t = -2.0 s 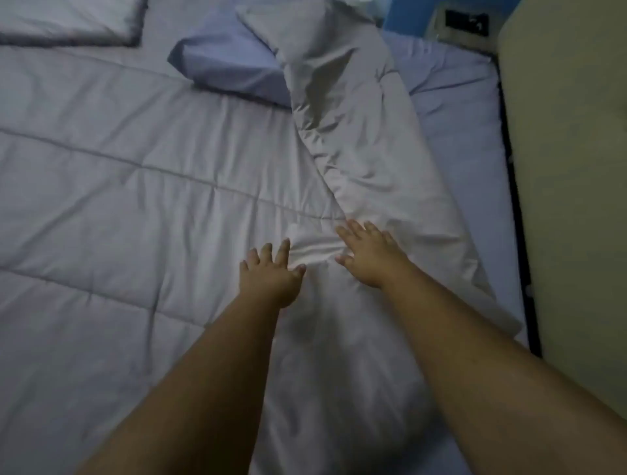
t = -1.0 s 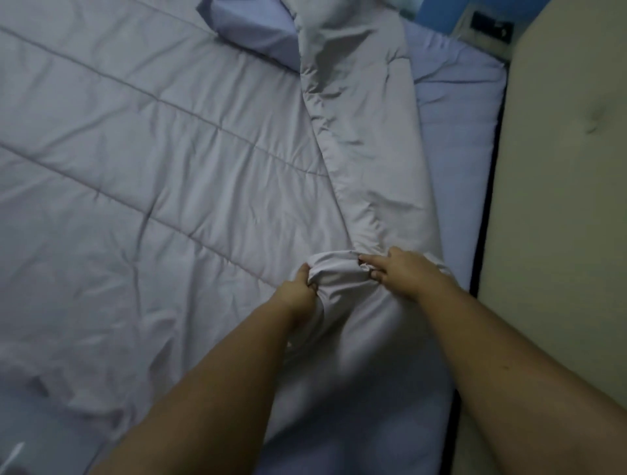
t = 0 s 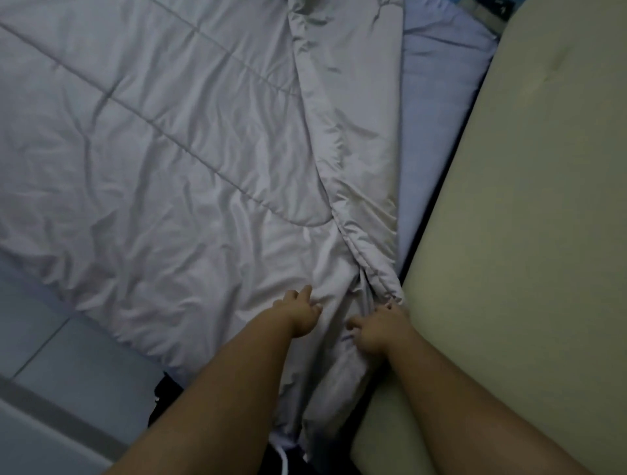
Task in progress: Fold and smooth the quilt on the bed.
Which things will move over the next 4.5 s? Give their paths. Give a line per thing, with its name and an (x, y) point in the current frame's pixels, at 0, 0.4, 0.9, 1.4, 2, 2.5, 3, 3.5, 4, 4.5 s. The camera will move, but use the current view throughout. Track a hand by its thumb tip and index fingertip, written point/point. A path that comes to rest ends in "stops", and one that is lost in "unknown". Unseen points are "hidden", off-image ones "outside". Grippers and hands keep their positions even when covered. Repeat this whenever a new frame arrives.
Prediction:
grey quilt: (196, 137) (220, 150) (239, 166) (264, 186) (208, 97) stops
left hand: (320, 302)/(305, 284) (316, 301)/(305, 279) (315, 303)/(307, 277) (317, 305)/(311, 274) (278, 221)/(272, 212) (77, 95)/(87, 95) outside outside outside outside
right hand: (356, 337)/(349, 327) (359, 335)/(358, 333) (363, 315)/(371, 294) (354, 314)/(371, 303) (312, 232)/(316, 236) (127, 106)/(142, 120) outside outside outside outside

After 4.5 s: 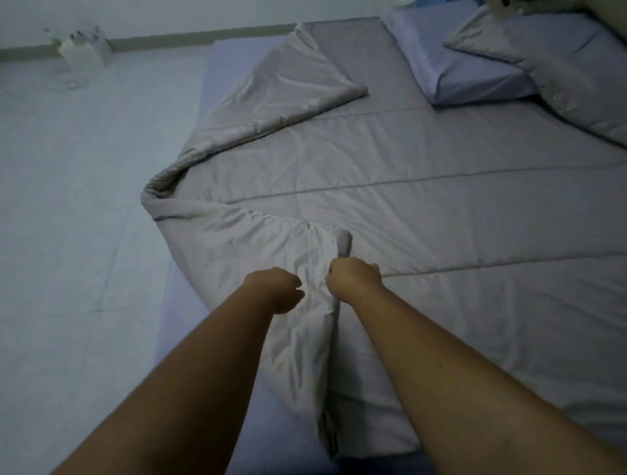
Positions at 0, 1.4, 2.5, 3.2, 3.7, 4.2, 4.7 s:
grey quilt: (431, 196) (378, 208) (302, 240) (304, 266) (427, 210) stops
left hand: (304, 288)/(296, 278) (265, 251)/(263, 247) (113, 403)/(147, 392) (162, 416)/(185, 400) (150, 382)/(179, 362) (111, 151)/(141, 136) (158, 62)/(179, 54)
right hand: (335, 273)/(335, 273) (301, 283)/(312, 277) outside outside (186, 455)/(205, 467) (151, 183)/(173, 205) (196, 80)/(212, 98)

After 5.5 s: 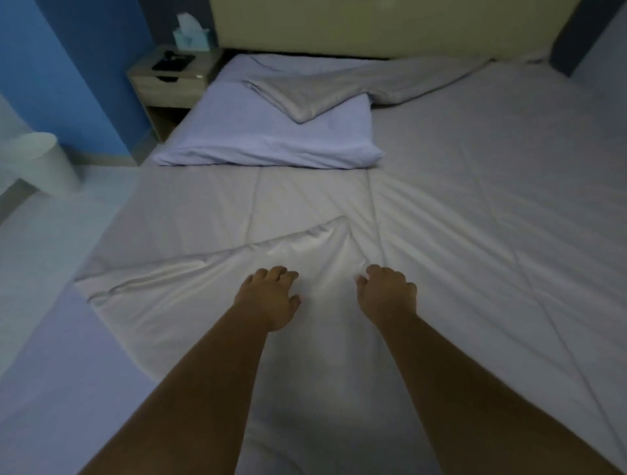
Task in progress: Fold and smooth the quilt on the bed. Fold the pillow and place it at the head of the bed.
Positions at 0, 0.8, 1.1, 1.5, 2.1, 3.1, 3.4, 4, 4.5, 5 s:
grey quilt: (402, 211) (416, 273) (414, 278) (342, 313) (261, 332) (236, 264) (236, 267) (212, 247) (211, 211) (215, 134)
left hand: (300, 292)/(295, 267) (279, 287)/(284, 270) (222, 363)/(230, 343) outside/(48, 473) outside (52, 297)/(52, 312) (109, 219)/(116, 232) (127, 197)/(134, 215) (138, 184)/(139, 193) (182, 103)/(190, 103)
right hand: (361, 273)/(370, 271) (351, 327)/(357, 306) (301, 429)/(308, 400) outside outside (137, 297)/(155, 286) (156, 257)/(178, 248) (153, 222)/(177, 219) (164, 189)/(188, 190) (203, 122)/(220, 128)

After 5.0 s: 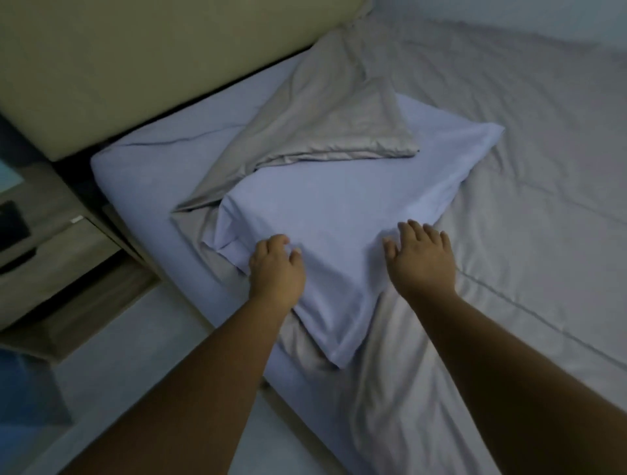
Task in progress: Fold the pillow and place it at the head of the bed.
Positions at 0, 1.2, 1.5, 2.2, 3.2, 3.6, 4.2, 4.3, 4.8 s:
grey quilt: (529, 225) (452, 70) (365, 32) (211, 86) (201, 117) (206, 113) (454, 121) stops
lavender pillow: (343, 211) (343, 211) (356, 185) hidden hidden hidden (289, 143) stops
left hand: (292, 249)/(284, 241) (313, 129)/(329, 134) (236, 105)/(235, 107) (119, 136)/(116, 129) (95, 153)/(93, 169) (86, 171)/(81, 175) (120, 132)/(107, 138) (139, 124)/(124, 124) (251, 104)/(245, 96)
right hand: (391, 241)/(405, 228) (381, 141)/(397, 136) (316, 115)/(331, 111) (177, 130)/(190, 124) (175, 151)/(185, 143) (170, 155)/(179, 145) (180, 134)/(195, 128) (189, 130)/(205, 123) (284, 107)/(304, 101)

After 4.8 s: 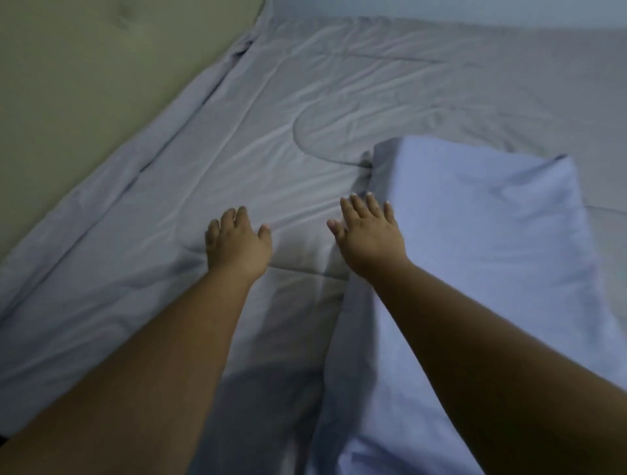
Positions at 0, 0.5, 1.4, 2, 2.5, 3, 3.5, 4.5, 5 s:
lavender pillow: (475, 289) (475, 289) (436, 343) (416, 361) (416, 361) (416, 361) (416, 361) (416, 361) (413, 367)
left hand: (264, 222)/(238, 206) (425, 200)/(402, 181) (403, 276)/(381, 262) (436, 301)/(433, 270) (442, 279)/(424, 246) (417, 341)/(391, 297) (402, 468)/(370, 405) (422, 332)/(401, 294) (356, 307)/(337, 320)
right hand: (333, 219)/(345, 195) (530, 213)/(547, 197) (557, 303)/(571, 289) (447, 306)/(450, 275) (471, 286)/(479, 259) (537, 366)/(559, 338) outside (549, 364)/(559, 333) (578, 358)/(573, 347)

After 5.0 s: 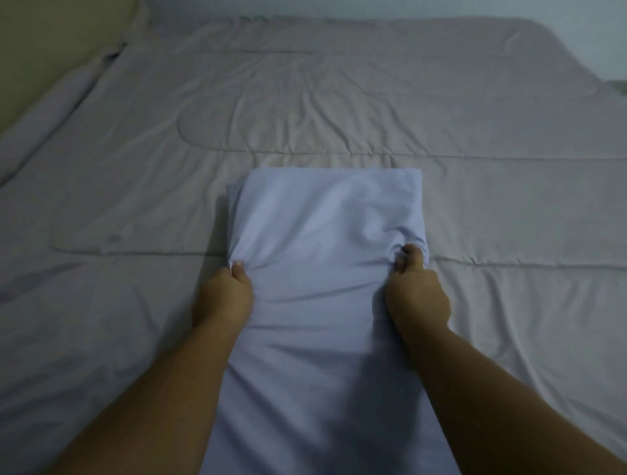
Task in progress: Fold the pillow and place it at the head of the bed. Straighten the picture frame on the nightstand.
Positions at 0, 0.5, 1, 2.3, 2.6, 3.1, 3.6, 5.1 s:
lavender pillow: (323, 318) (184, 262) outside outside outside outside hidden hidden
left hand: (232, 259)/(224, 278) (21, 168)/(29, 191) outside outside outside outside outside outside
right hand: (402, 257)/(404, 252) (200, 200)/(210, 196) (24, 182)/(55, 180) outside outside outside outside outside

